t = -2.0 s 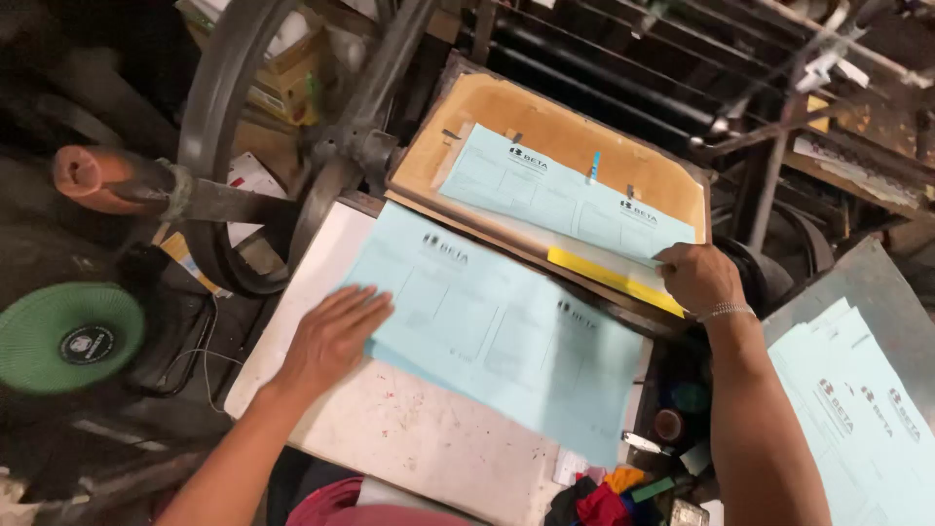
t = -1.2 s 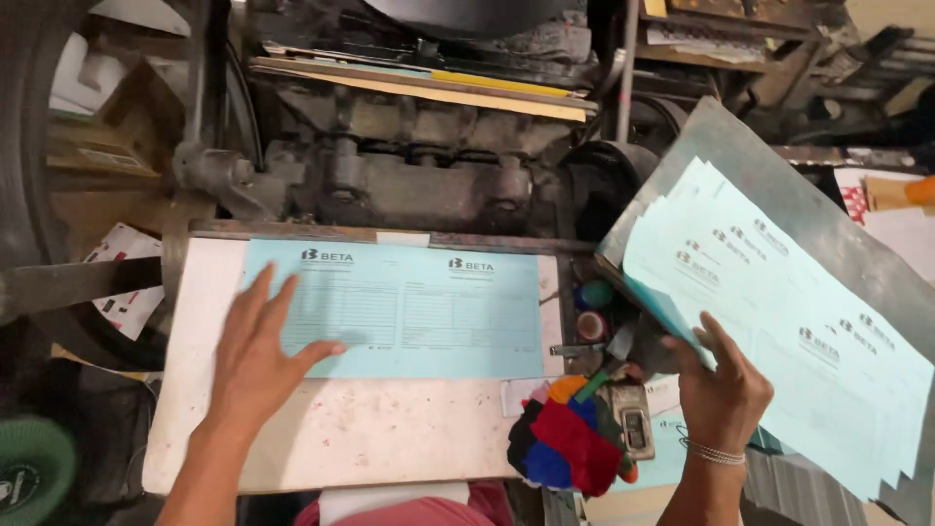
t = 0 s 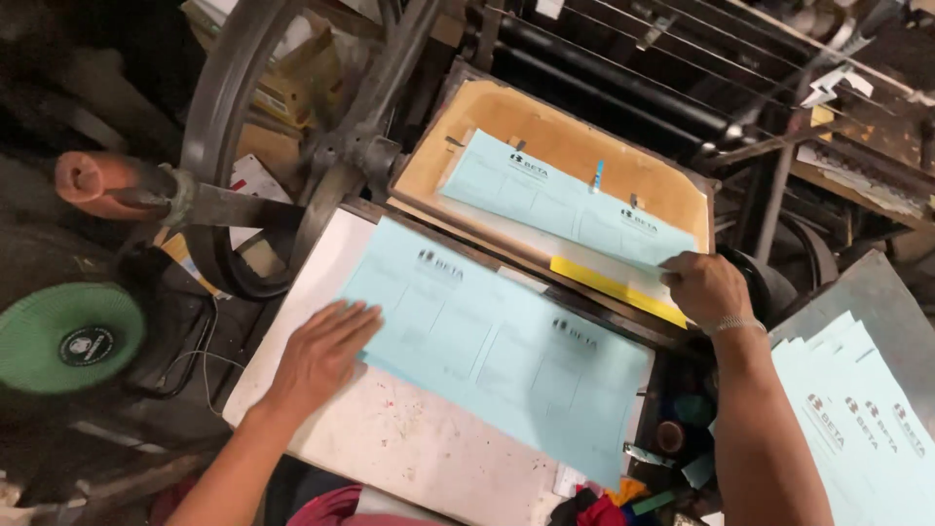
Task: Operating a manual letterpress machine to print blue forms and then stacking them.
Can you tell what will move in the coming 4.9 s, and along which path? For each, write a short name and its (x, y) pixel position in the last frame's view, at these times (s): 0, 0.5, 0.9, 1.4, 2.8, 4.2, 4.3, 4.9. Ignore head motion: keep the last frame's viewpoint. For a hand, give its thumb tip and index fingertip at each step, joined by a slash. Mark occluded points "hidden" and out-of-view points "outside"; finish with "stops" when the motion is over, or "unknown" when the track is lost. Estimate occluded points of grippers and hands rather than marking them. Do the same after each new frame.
blue printed form: (570, 206) (574, 211) (577, 215) (582, 222) (493, 339) hidden hidden hidden
blue printed form: hidden (865, 492) (912, 524) (704, 378) hidden (469, 350) (479, 342) (479, 342)
blue printed form: hidden hidden hidden hidden (891, 513) (567, 200) stops
blue printed form: hidden hidden hidden hidden hidden (820, 447) (820, 447) outside
left hand: (346, 344)/(378, 316) (390, 391)/(374, 312) (566, 425)/(593, 363) (540, 267)/(564, 220) (461, 390)/(449, 304) (367, 385)/(352, 319) (373, 394)/(357, 322) (591, 410)/(607, 340)
right hand: (666, 276)/(663, 268) (698, 427)/(757, 394) (796, 481)/(805, 465) outside/(777, 505) (764, 469)/(790, 453) (650, 274)/(639, 246) (649, 314)/(652, 287) (739, 476)/(781, 463)

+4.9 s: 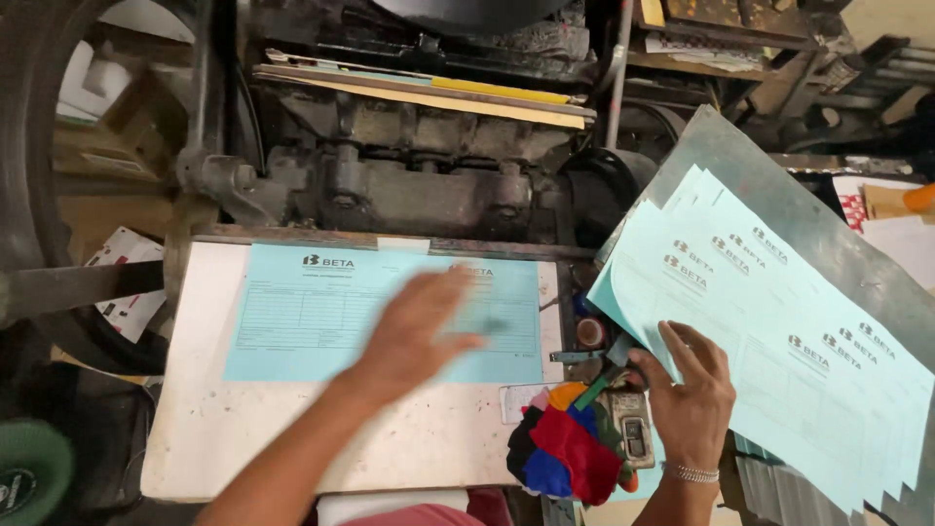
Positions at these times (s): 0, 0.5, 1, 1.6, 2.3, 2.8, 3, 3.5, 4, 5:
blue printed form: (370, 158) (370, 158) (347, 317) (366, 320) (366, 320) (366, 320) hidden hidden hidden hidden
blue printed form: (742, 351) (641, 283) (419, 170) (411, 160) (402, 146) (377, 257) (351, 332) (372, 315) (372, 315) hidden
blue printed form: hidden hidden hidden (716, 317) (696, 311) (464, 187) (408, 174) hidden hidden (313, 352)
blue printed form: hidden hidden hidden hidden hidden hidden hidden (701, 317) (731, 340) (391, 170)
left hand: (482, 348)/(469, 278) (463, 264)/(460, 261) (227, 363)/(246, 328) (293, 400)/(237, 342) (577, 319)/(570, 315) (261, 298)/(286, 271) (246, 406)/(254, 366) (287, 408)/(240, 347) (627, 334)/(647, 308) (223, 420)/(224, 381)
right hand: (635, 350)/(662, 323) (724, 385)/(718, 368) (533, 204)/(531, 193) (608, 332)/(639, 296) (736, 410)/(731, 385) (569, 225)/(563, 218) (513, 198)/(512, 189) (580, 328)/(607, 288) (648, 345)/(649, 326) (495, 197)/(492, 183)

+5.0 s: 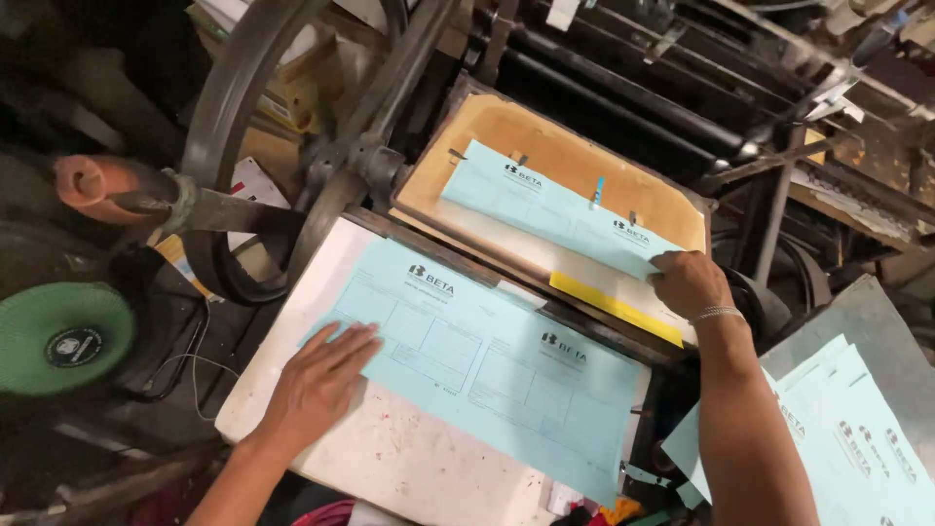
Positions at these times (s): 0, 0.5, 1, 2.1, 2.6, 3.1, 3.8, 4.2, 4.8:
blue printed form: (485, 358) (522, 349) (522, 349) hidden hidden hidden hidden hidden hidden
blue printed form: (562, 213) hidden hidden (502, 362) (521, 357) (521, 357) (521, 357) hidden hidden
blue printed form: hidden (843, 500) (790, 486) (574, 214) hidden hidden (545, 302) (496, 362) (503, 344)
blue printed form: hidden hidden hidden hidden outside outside (625, 265) (577, 222) (587, 213)
left hand: (357, 373)/(376, 341) (401, 381)/(384, 312) (640, 435)/(691, 423) (387, 380)/(391, 330) (405, 390)/(379, 314) (637, 434)/(667, 389) (450, 258)/(463, 251) (387, 380)/(388, 323) (416, 386)/(398, 293)
right hand: (652, 278)/(653, 264) (689, 459)/(754, 426) (708, 480)/(699, 448) (634, 280)/(634, 266) (754, 473)/(823, 469) (780, 495)/(781, 470) (710, 356)/(708, 348) (644, 287)/(646, 272) (797, 502)/(825, 491)

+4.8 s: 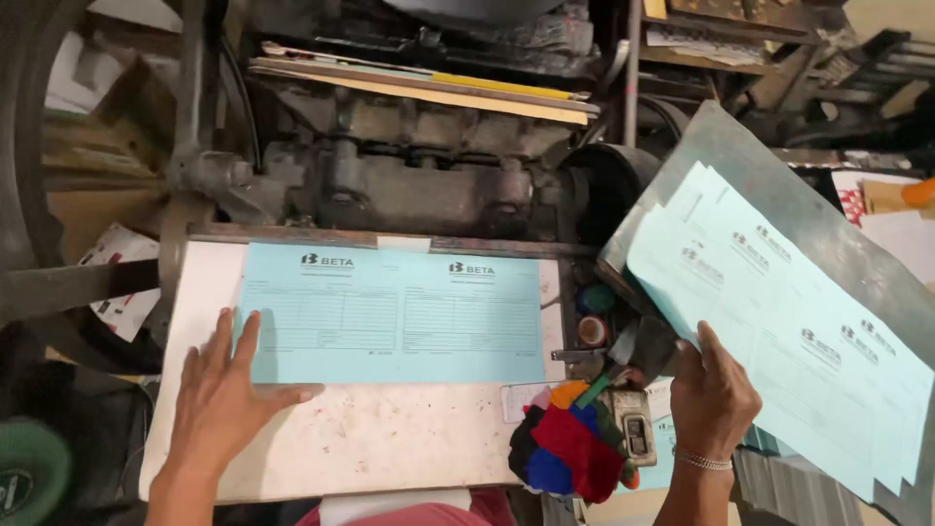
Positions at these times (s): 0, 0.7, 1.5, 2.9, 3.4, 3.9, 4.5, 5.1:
blue printed form: (415, 154) (412, 135) (366, 343) (389, 332) hidden hidden hidden hidden
blue printed form: (757, 343) (668, 295) (411, 158) (423, 166) (386, 315) stops
blue printed form: hidden hidden (702, 306) (572, 276) (435, 172) hidden hidden (422, 161)
blue printed form: hidden hidden hidden hidden hidden (748, 312) (720, 333) (524, 234)
left hand: (312, 394)/(251, 311) (510, 278)/(517, 269) (241, 403)/(250, 369) (388, 214)/(381, 156) (239, 349)/(252, 326) (295, 407)/(244, 346) (425, 323)/(401, 262) (336, 201)/(344, 171)
right hand: (685, 344)/(703, 324) (741, 395)/(730, 374) (505, 191)/(504, 181) (662, 367)/(656, 354) (529, 210)/(526, 205) (618, 282)/(635, 258) (653, 333)/(646, 318) (653, 315)/(640, 303)

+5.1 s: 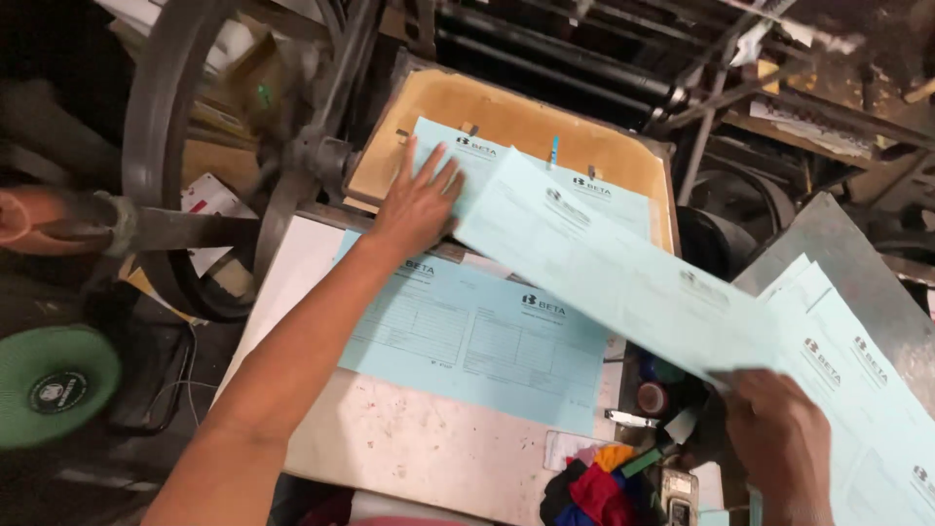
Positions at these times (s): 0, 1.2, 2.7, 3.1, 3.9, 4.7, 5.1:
blue printed form: (529, 183) (464, 319) hidden hidden hidden hidden hidden
blue printed form: (617, 275) hidden (416, 341) (461, 327) (461, 327) hidden hidden
blue printed form: hidden (864, 432) (510, 188) (512, 183) (518, 167) (441, 338) (453, 324)
blue printed form: hidden hidden hidden (854, 449) (711, 376) (514, 191) (516, 191)
left hand: (444, 203)/(458, 177) (372, 373)/(343, 291) (350, 382)/(331, 311) (359, 369)/(333, 299) (560, 303)/(569, 311) (324, 375)/(326, 322) (354, 377)/(324, 312)
right hand: (733, 389)/(722, 373) (769, 430)/(784, 415) (585, 253)/(582, 228) (702, 402)/(749, 376) (730, 481)/(728, 455) (591, 241)/(593, 227) (675, 385)/(713, 347)

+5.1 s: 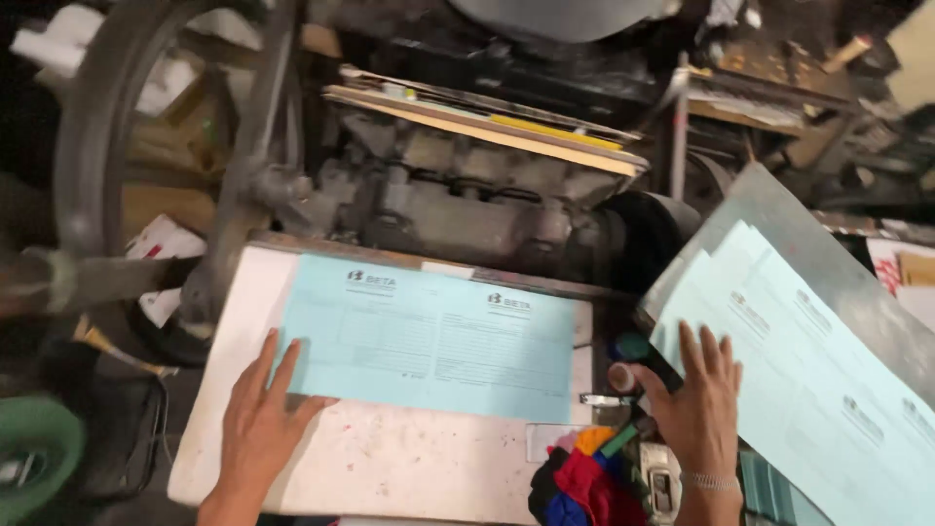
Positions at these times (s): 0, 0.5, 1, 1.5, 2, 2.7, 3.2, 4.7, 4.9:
blue printed form: (470, 204) (471, 204) (472, 204) (414, 352) (421, 351) (421, 351) (421, 351) hidden hidden
blue printed form: (789, 394) (801, 406) (670, 332) (484, 205) hidden hidden (471, 195) (417, 341) (417, 341)
blue printed form: hidden hidden hidden hidden (766, 387) (688, 368) (574, 261) hidden hidden
blue printed form: hidden hidden hidden hidden hidden hidden hidden (785, 396) (743, 413)
left hand: (331, 410)/(292, 348) (564, 395)/(580, 332) (471, 264)/(474, 218) (299, 376)/(324, 346) (321, 415)/(291, 355) (548, 346)/(546, 345) (379, 243)/(388, 217) (525, 384)/(520, 317) (608, 378)/(602, 376)
right hand: (643, 372)/(672, 331) (706, 400)/(716, 380) (760, 434)/(744, 419) (577, 243)/(576, 236) (595, 340)/(606, 288) (653, 407)/(640, 388) (666, 343)/(658, 334) (690, 384)/(699, 353) (649, 407)/(644, 387)

